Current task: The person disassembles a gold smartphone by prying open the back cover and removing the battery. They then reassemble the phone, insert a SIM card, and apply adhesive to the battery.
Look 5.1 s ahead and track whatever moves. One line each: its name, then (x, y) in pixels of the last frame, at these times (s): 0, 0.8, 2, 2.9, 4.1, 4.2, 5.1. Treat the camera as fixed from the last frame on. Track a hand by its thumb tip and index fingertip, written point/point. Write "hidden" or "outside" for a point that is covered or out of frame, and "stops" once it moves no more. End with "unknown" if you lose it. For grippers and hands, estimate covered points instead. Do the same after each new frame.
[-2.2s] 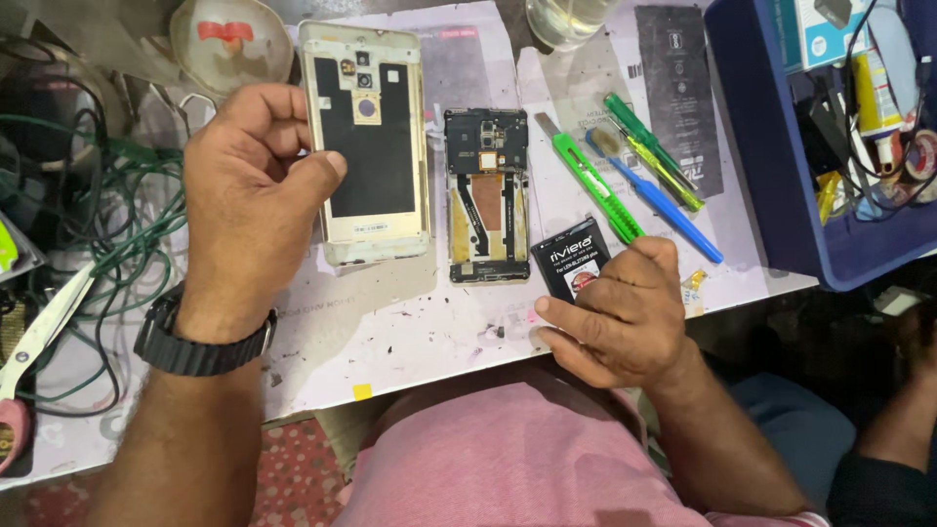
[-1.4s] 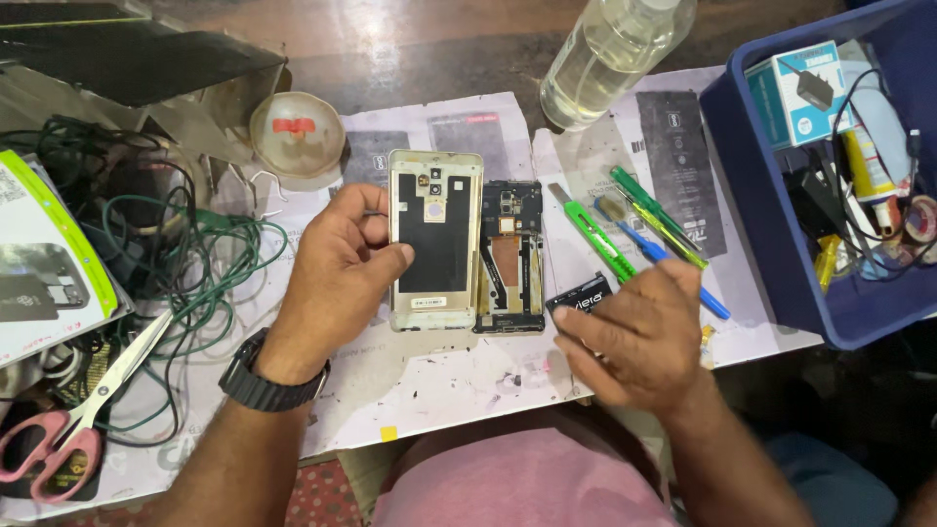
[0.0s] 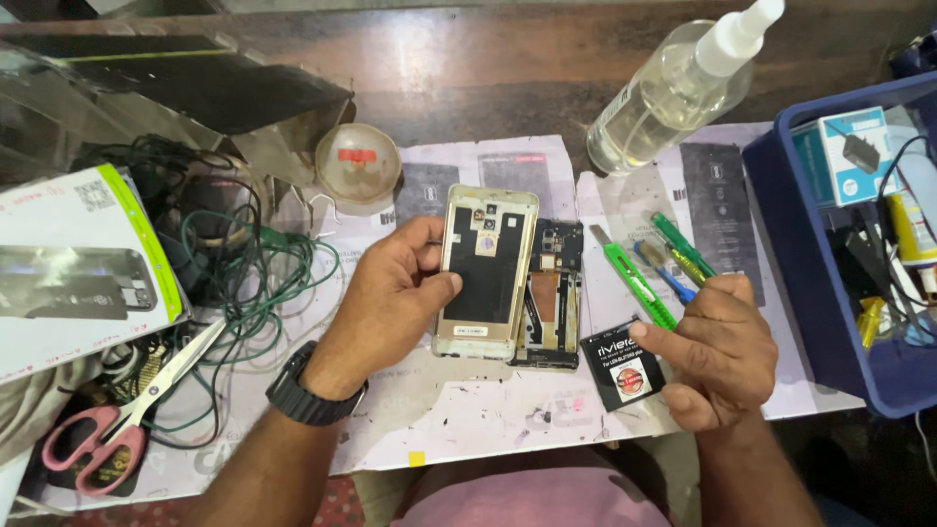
gold phone back cover: (485, 272) (478, 265) (454, 257) (451, 257) (444, 248) (440, 247) (475, 237)
left hand: (458, 282)/(474, 241) (453, 274)/(471, 234) (424, 263)/(441, 220) (414, 263)/(427, 223) (411, 251)/(390, 212) (408, 252)/(385, 208) (437, 247)/(436, 245)
right hand: (667, 395)/(640, 322) (660, 372)/(639, 305) (665, 358)/(639, 302) (702, 374)/(662, 307) (717, 367)/(670, 306) (718, 366)/(672, 308) (807, 270)/(838, 269)

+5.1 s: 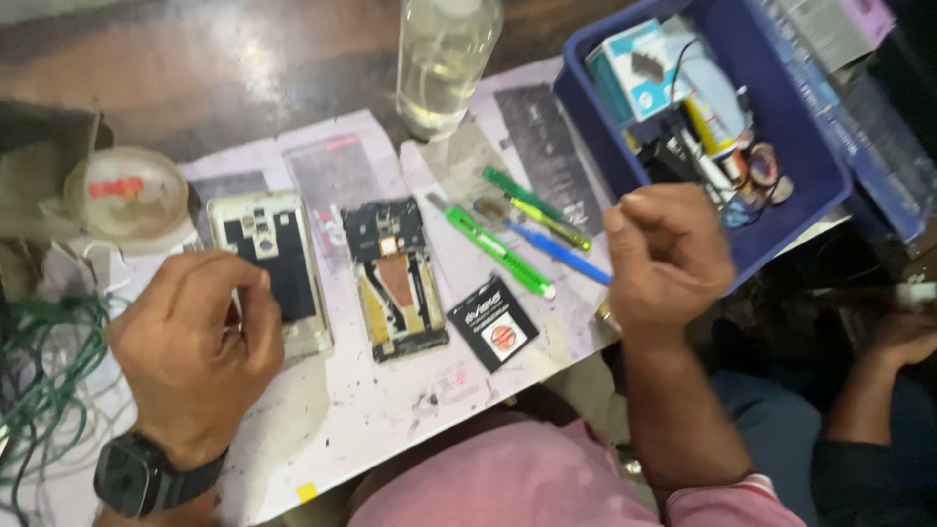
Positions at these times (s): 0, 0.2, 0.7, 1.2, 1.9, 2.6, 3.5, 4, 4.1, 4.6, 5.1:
yellow T7000 glue tube: (712, 129) (712, 129) (712, 129) (712, 129) (712, 129) (671, 119) (634, 251) (649, 254) (652, 257) (570, 278) (563, 301)
small white glue cap: hidden hidden hidden hidden hidden hidden (619, 369) (594, 348) (592, 344) (493, 336) (479, 334)
left hand: (255, 283)/(247, 282) (258, 277)/(250, 278) (258, 278)/(241, 287) (242, 283)/(225, 283) (226, 286)/(204, 305) (218, 255)/(191, 256) (469, 338)/(450, 303) (500, 355)/(476, 309) (497, 357)/(480, 307) (493, 328)/(485, 314) (468, 292)/(445, 305)
right hand: (613, 211)/(634, 204) (551, 274)/(561, 251) (482, 360)/(500, 308) (531, 337)/(552, 323) (528, 328)/(554, 317) (676, 147)/(693, 139) (660, 304)/(595, 266) (647, 285)/(603, 260) (646, 285)/(609, 258) (547, 296)/(537, 269) (536, 312)/(533, 282)

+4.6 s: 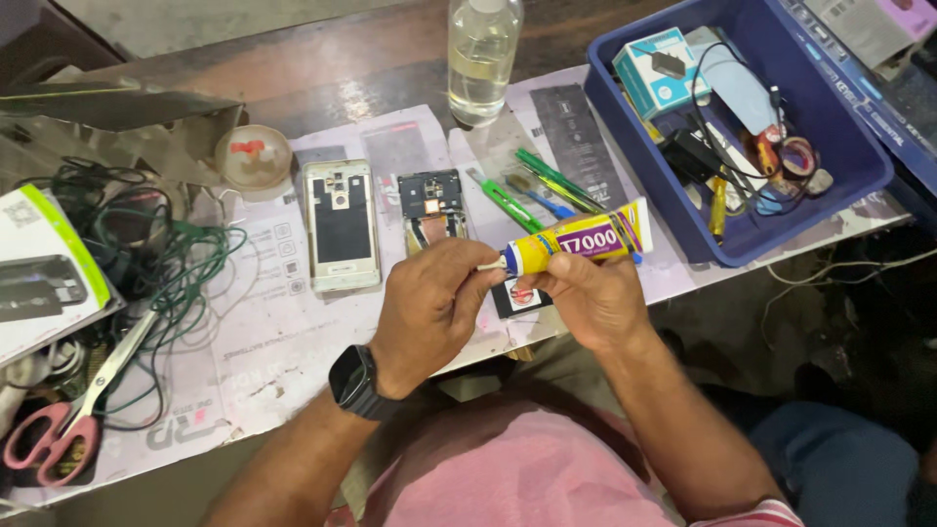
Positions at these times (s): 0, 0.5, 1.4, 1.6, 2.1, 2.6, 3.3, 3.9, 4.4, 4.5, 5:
yellow T7000 glue tube: (577, 242) (570, 261) (581, 249) (604, 235) (683, 235) (697, 242) (705, 248) (679, 254) (657, 235) (641, 228) (583, 174)
small white glue cap: (490, 265) (476, 260) (476, 250) hidden hidden hidden hidden hidden hidden hidden hidden
black Riviera phone battery: (518, 284) (518, 284) (518, 284) (518, 284) (518, 284) (518, 284) (518, 284) (530, 276) (479, 219) (474, 227) (445, 216)
green utility knife: (511, 206) (511, 206) (511, 206) (511, 206) (511, 209) (534, 229) (556, 210) (551, 182) stops
blue-handled brush: (553, 206) (553, 206) (553, 206) (553, 206) (553, 206) (586, 218) (607, 203) (595, 188) (595, 188) (595, 188) hidden
dark green screwdriver: (556, 179) (556, 179) (556, 179) (556, 179) (556, 179) (556, 179) (578, 177) (569, 159) stops
yellow-green screwdriver: (572, 198) (572, 198) (572, 198) (572, 198) (572, 198) (572, 198) (600, 188) (599, 179) (599, 179) (599, 179) hidden
left hand: (500, 272)/(493, 259) (483, 244)/(467, 258) (484, 244)/(468, 256) (447, 226)/(442, 234) (538, 258)/(553, 255) (528, 219)/(554, 210) (551, 175)/(565, 181) (528, 310)/(519, 250) (432, 229)/(502, 167) (429, 224)/(501, 170) (378, 163)/(479, 158)
right hand: (558, 259)/(551, 236) (547, 271)/(546, 247) (560, 258)/(553, 239) (594, 244)/(579, 224) (678, 249)/(667, 220) (691, 259)/(684, 225) (695, 265)/(687, 232) (673, 264)/(658, 238) (674, 236)/(633, 214) (650, 226)/(612, 203) (607, 150)/(568, 150)

